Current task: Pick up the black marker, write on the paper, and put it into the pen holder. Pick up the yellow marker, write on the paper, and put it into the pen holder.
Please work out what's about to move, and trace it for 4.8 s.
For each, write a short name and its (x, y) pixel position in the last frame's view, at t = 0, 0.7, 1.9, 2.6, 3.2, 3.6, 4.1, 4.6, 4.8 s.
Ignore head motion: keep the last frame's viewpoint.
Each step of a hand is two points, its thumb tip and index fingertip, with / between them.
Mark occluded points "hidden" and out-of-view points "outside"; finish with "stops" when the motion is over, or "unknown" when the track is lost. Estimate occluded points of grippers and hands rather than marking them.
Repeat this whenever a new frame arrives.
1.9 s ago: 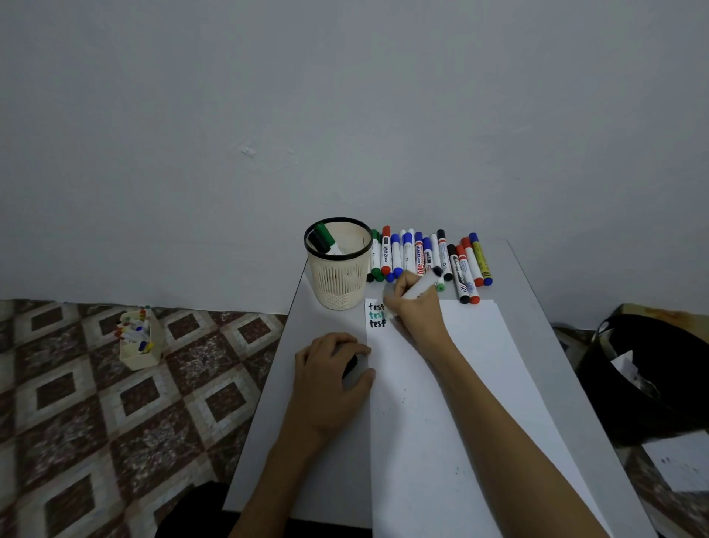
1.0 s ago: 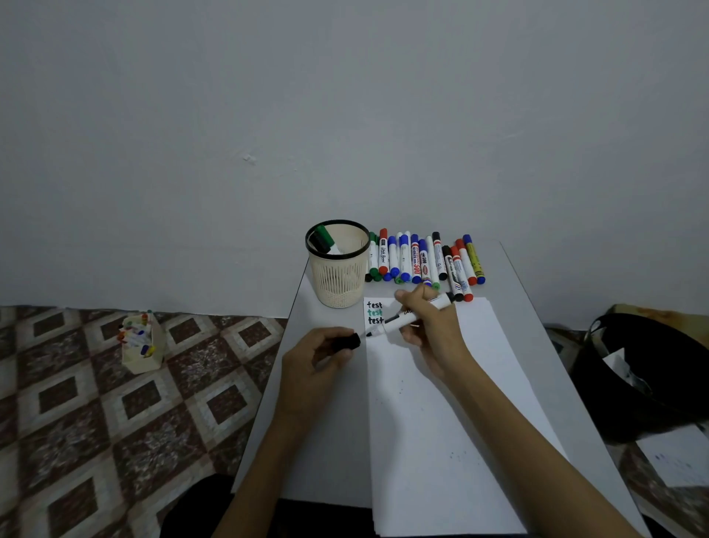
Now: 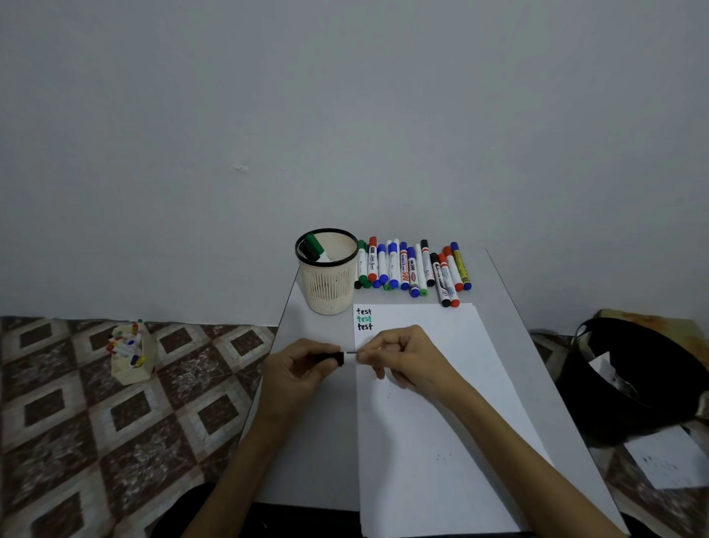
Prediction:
white marker with black cap: (366, 354) (374, 225) (330, 247) stops
yellow marker with blue cap: (461, 265) (461, 265) (461, 263) (385, 287) (345, 313) (350, 313) (409, 291) (396, 300) (396, 300)
left hand: (334, 361)/(338, 347) (346, 354)/(341, 331) (354, 361)/(351, 336) (355, 348)/(334, 317) (334, 342)/(343, 346) (337, 341)/(346, 342) (357, 369)/(355, 354) (356, 364)/(356, 349) (358, 364)/(355, 348)
right hand: (361, 352)/(355, 355) (369, 238)/(376, 228) (469, 278)/(463, 273) (407, 255)/(401, 266) (333, 314)/(332, 318) (336, 312)/(335, 325) (387, 280)/(386, 283) (363, 314)/(376, 311) (361, 316)/(373, 312)

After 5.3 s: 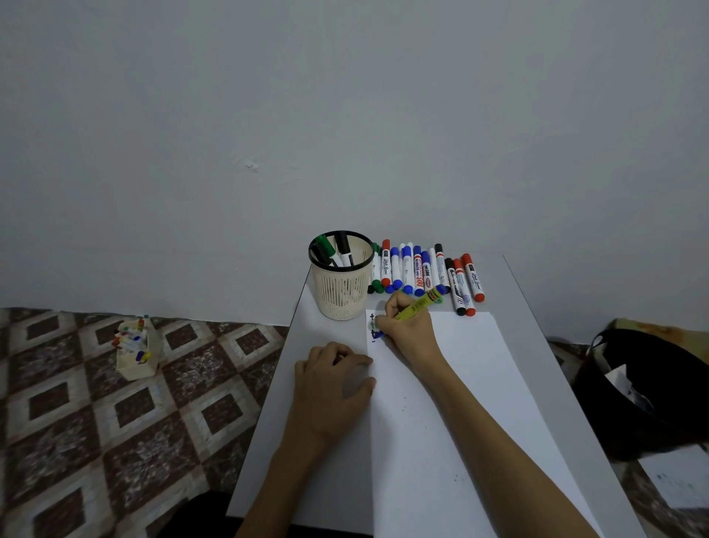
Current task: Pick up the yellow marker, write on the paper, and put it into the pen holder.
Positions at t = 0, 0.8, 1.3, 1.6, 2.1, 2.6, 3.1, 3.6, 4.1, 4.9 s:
yellow marker with blue cap: (412, 311) (409, 311) (412, 311) (418, 308) (424, 309) (413, 319) (379, 343) (380, 353) (378, 361) (376, 366)
left hand: (372, 375)/(370, 358) (373, 375)/(369, 359) (373, 375)/(370, 357) (372, 376)/(371, 358) (340, 367)/(361, 342) (355, 365)/(352, 343) (339, 357)/(342, 341) (345, 360)/(343, 347) (342, 365)/(343, 353) (350, 367)/(351, 353)
right hand: (376, 324)/(388, 320) (377, 326)/(388, 322) (381, 322)/(393, 320) (387, 320)/(397, 317) (387, 315)/(401, 314) (397, 292)/(407, 313) (371, 327)/(370, 335) (387, 356)/(387, 345) (378, 360)/(375, 353) (382, 366)/(380, 362)

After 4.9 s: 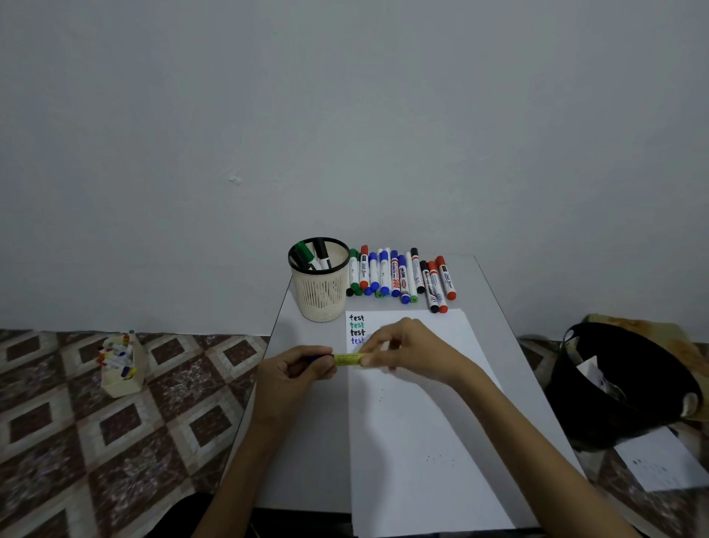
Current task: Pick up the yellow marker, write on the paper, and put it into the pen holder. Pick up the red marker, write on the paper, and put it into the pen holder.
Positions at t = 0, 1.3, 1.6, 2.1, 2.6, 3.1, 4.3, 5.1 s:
yellow marker with blue cap: (352, 359) (346, 211) (340, 233) (335, 247) stops
white marker with red cap: (445, 277) (445, 277) (445, 277) (450, 278) (455, 279) (383, 319) (358, 345) (393, 311)
left hand: (329, 362)/(330, 349) (353, 376)/(349, 345) (353, 377)/(350, 344) (352, 378)/(349, 345) (353, 378)/(350, 345) (352, 362)/(331, 319) (342, 361)/(342, 362) (349, 371)/(348, 366)
right hand: (358, 360)/(357, 357) (350, 209)/(355, 189) (340, 227)/(350, 207) (429, 261)/(426, 244) (459, 288)/(460, 282) (390, 326)/(384, 332) (329, 353)/(336, 361) (365, 312)/(371, 308)

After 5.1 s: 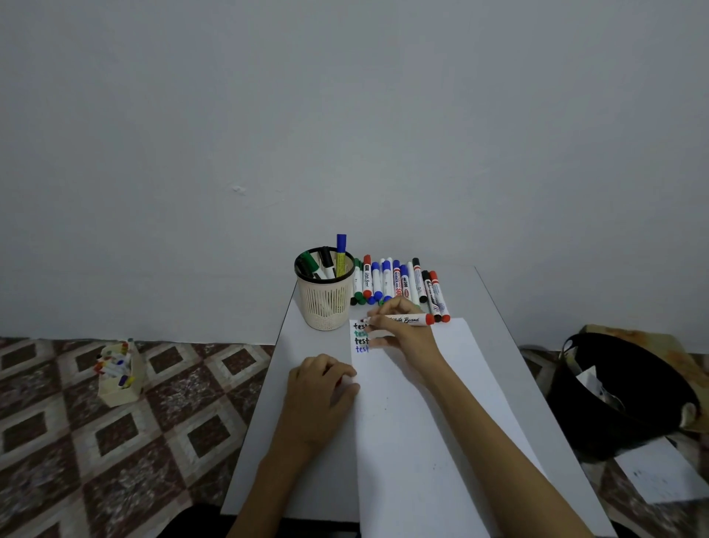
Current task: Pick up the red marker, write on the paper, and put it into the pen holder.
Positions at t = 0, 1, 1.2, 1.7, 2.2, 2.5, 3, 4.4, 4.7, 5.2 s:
white marker with red cap: (399, 319) (383, 325) (386, 323) (386, 322) (389, 322) (389, 321) (390, 322) (390, 346) (378, 363) (372, 370)
left hand: (354, 379)/(353, 375) (359, 382)/(355, 371) (359, 383)/(355, 371) (360, 383)/(355, 373) (361, 382)/(354, 373) (361, 382)/(355, 372) (361, 383)/(355, 371) (338, 375)/(340, 354) stops
right hand: (370, 321)/(376, 317) (356, 339)/(366, 335) (360, 337)/(368, 333) (359, 337)/(369, 335) (362, 332)/(371, 331) (359, 334)/(370, 335) (365, 332)/(372, 331) (378, 348)/(381, 342) (362, 365)/(358, 359) (362, 368)/(359, 374)

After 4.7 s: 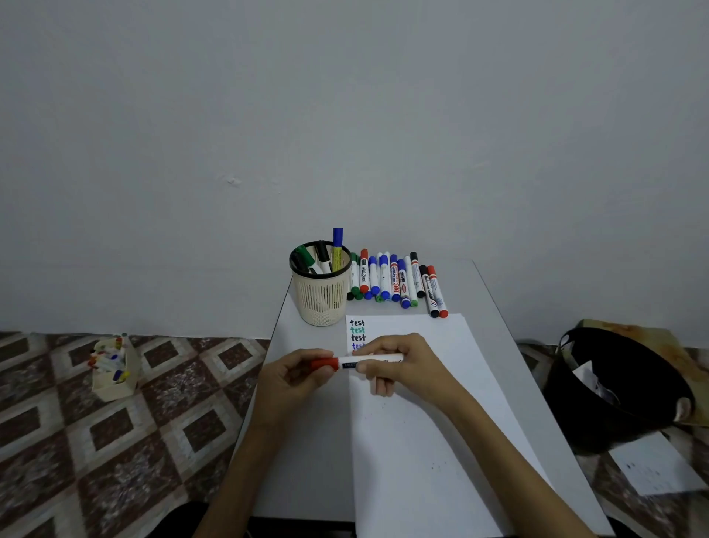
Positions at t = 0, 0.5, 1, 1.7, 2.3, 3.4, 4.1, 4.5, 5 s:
white marker with red cap: (374, 361) (369, 367) (362, 276) (340, 256) (331, 257) stops
white marker with red cap and band: (438, 291) (438, 291) (438, 291) (438, 291) (436, 288) (354, 332) (391, 314) (392, 329) (387, 332)
left hand: (331, 372)/(331, 355) (331, 372)/(335, 356) (343, 363)/(331, 331) (348, 377)/(347, 355) (350, 378)/(351, 361) (335, 357)/(342, 344) (351, 375)/(347, 365) (354, 379)/(348, 364) (357, 378)/(348, 366)
right hand: (359, 362)/(355, 356) (359, 365)/(356, 371) (356, 282)/(355, 276) (344, 246)/(344, 236) (441, 297)/(448, 308) (326, 342)/(334, 343) (368, 304)/(367, 304) (358, 336)/(372, 337) (351, 347)/(363, 343)

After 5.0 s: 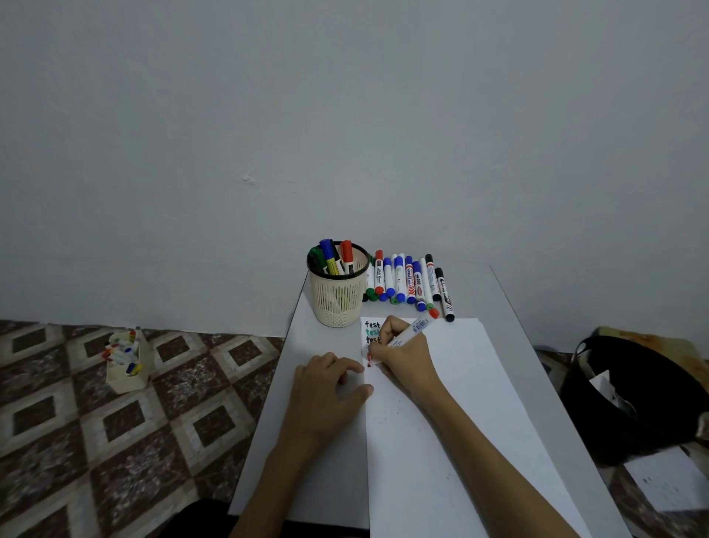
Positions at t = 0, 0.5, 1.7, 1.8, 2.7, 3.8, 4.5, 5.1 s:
white marker with red cap and band: (405, 336) (405, 335) (416, 334) (411, 334) (413, 334) (379, 355) (365, 345) (384, 199)
left hand: (373, 382)/(363, 368) (372, 383)/(363, 370) (371, 381)/(363, 366) (371, 381)/(364, 366) (350, 370)/(335, 331) (337, 358)/(334, 346) (337, 358)/(331, 344) (368, 377)/(359, 354)
right hand: (366, 349)/(379, 346) (366, 350)/(380, 347) (376, 342)/(389, 344) (377, 343)/(389, 345) (399, 311)/(392, 325) (376, 356)/(372, 350) (365, 350)/(360, 334) (378, 202)/(410, 156)

